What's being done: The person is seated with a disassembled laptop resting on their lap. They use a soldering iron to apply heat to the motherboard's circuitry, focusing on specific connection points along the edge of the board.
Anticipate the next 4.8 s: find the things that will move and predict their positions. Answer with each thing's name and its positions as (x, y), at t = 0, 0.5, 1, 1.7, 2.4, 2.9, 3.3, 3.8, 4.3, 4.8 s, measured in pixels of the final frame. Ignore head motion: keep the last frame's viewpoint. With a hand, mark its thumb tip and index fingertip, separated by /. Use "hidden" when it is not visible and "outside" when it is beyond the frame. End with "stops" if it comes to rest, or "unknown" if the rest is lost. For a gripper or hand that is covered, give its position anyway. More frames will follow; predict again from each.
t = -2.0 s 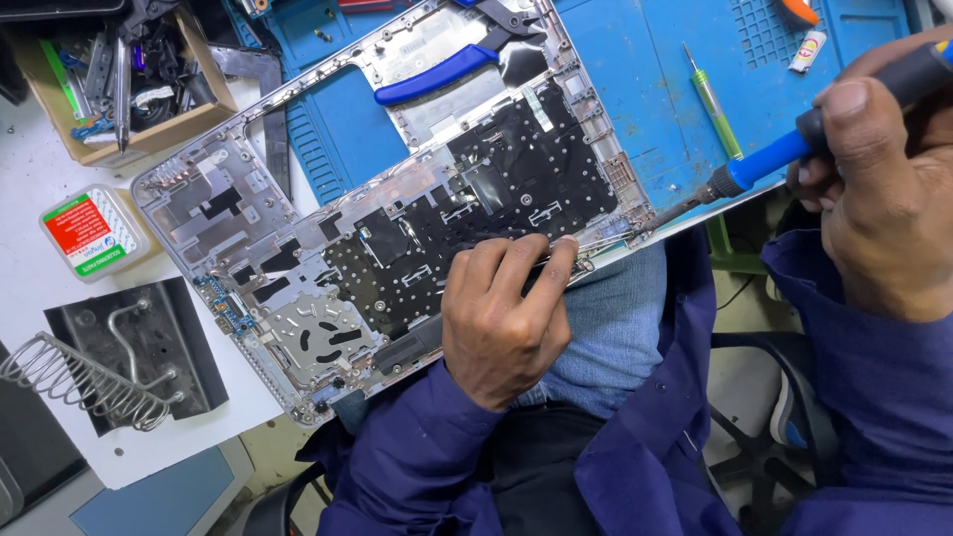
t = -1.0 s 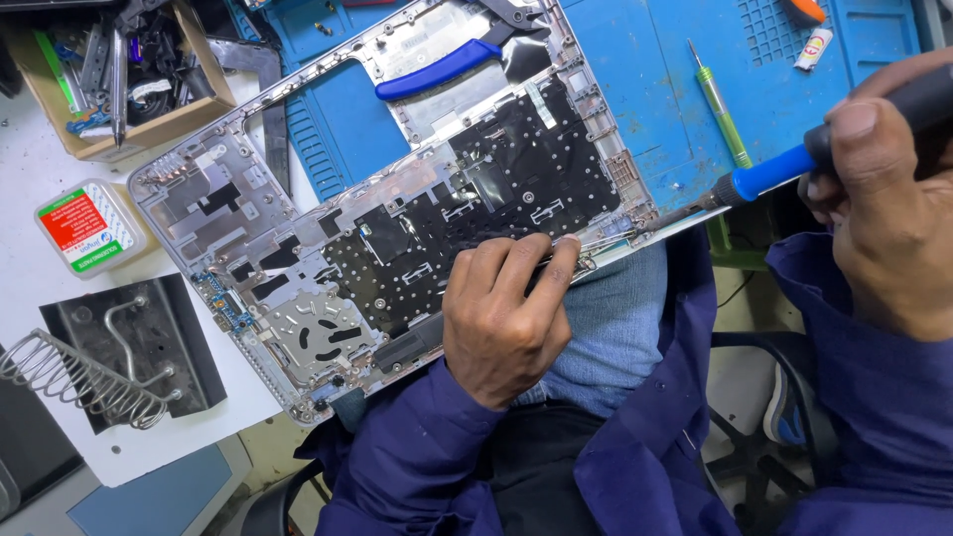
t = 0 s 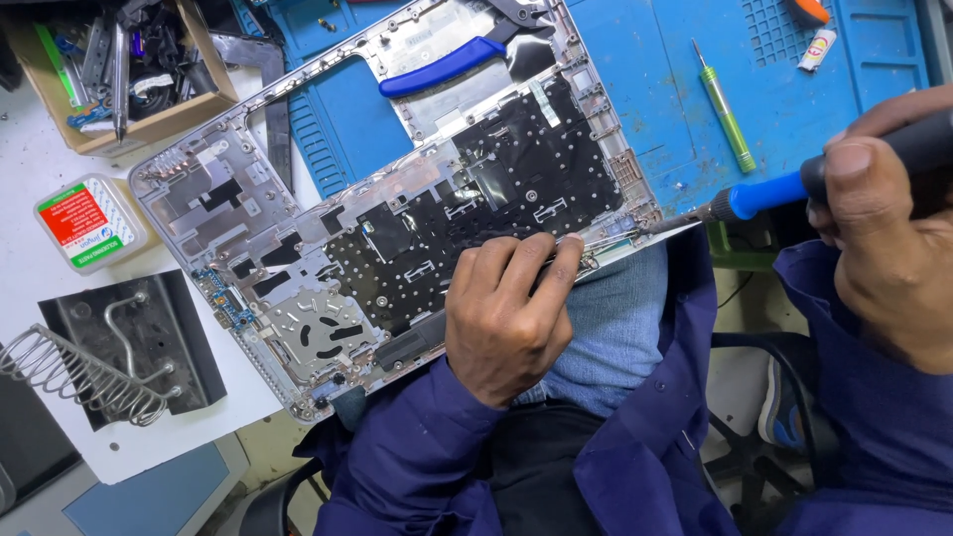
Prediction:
right hand: (832, 139)/(847, 135) (832, 139)/(845, 136) (817, 146)/(834, 141) (809, 152)/(831, 146) (789, 150)/(810, 153) (776, 158)/(800, 155) (778, 162)/(798, 156) (782, 158)/(801, 156) (778, 161)/(798, 158) (776, 161)/(795, 164)

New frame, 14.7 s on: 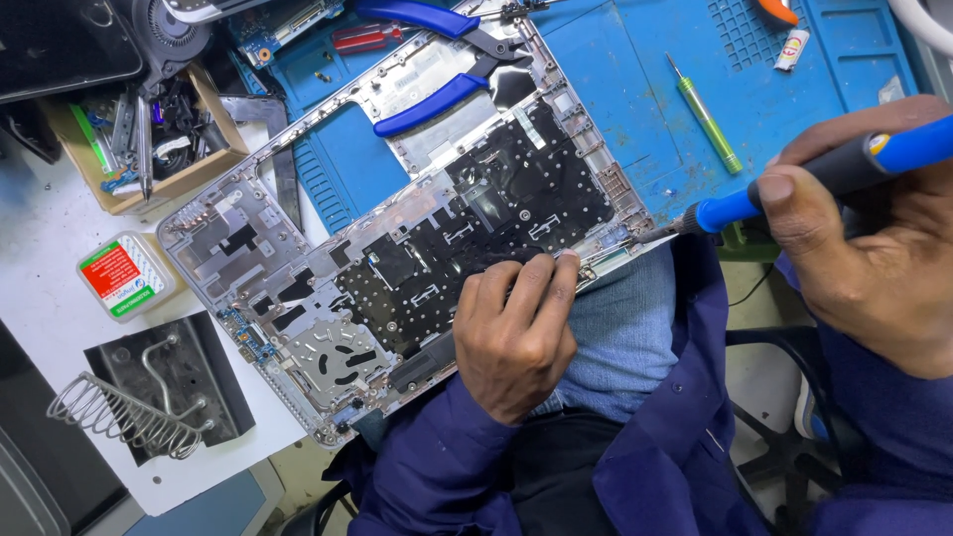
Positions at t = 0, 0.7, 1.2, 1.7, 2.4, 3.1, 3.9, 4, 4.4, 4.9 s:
blue and black soldering iron: (810, 177) (809, 179) (805, 178) (803, 179) (805, 181) (805, 178) (804, 177) (804, 175) (808, 173) (790, 183)
left hand: (546, 287)/(569, 256) (541, 292)/(570, 255) (555, 281)/(573, 257) (555, 283)/(573, 260) (565, 273)/(574, 259) (567, 275)/(575, 258) (566, 277)/(575, 259) (565, 277)/(576, 260) (557, 285)/(576, 260) (545, 298)/(577, 268)
right hand: (765, 168)/(789, 170) (763, 170)/(787, 169) (762, 169)/(786, 174) (753, 174)/(784, 169) (755, 178)/(790, 168) (754, 175)/(788, 169) (754, 173)/(789, 168) (756, 171)/(790, 164) (760, 162)/(787, 160) (742, 171)/(773, 166)

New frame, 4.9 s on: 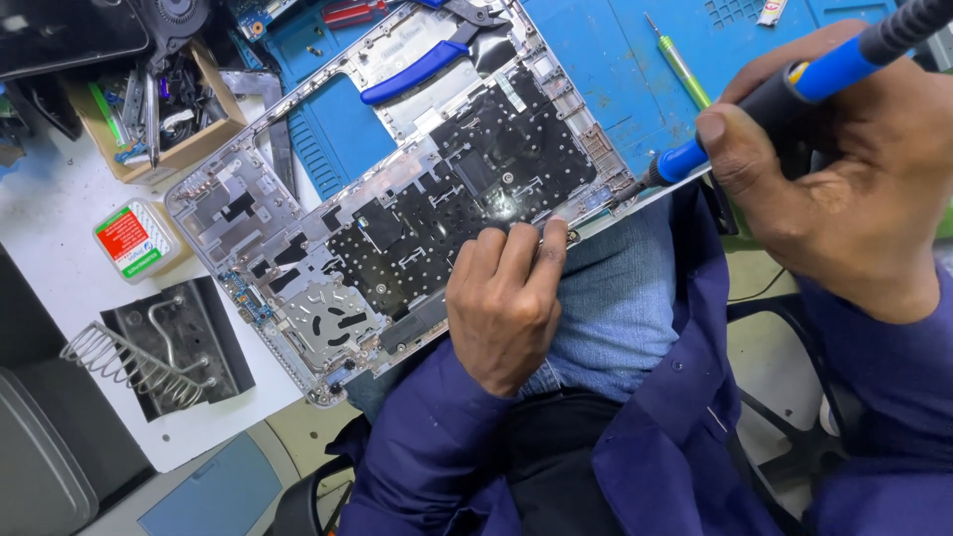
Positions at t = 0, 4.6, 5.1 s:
left hand: (522, 250)/(553, 220) (552, 252)/(560, 245) (558, 252)/(562, 246)

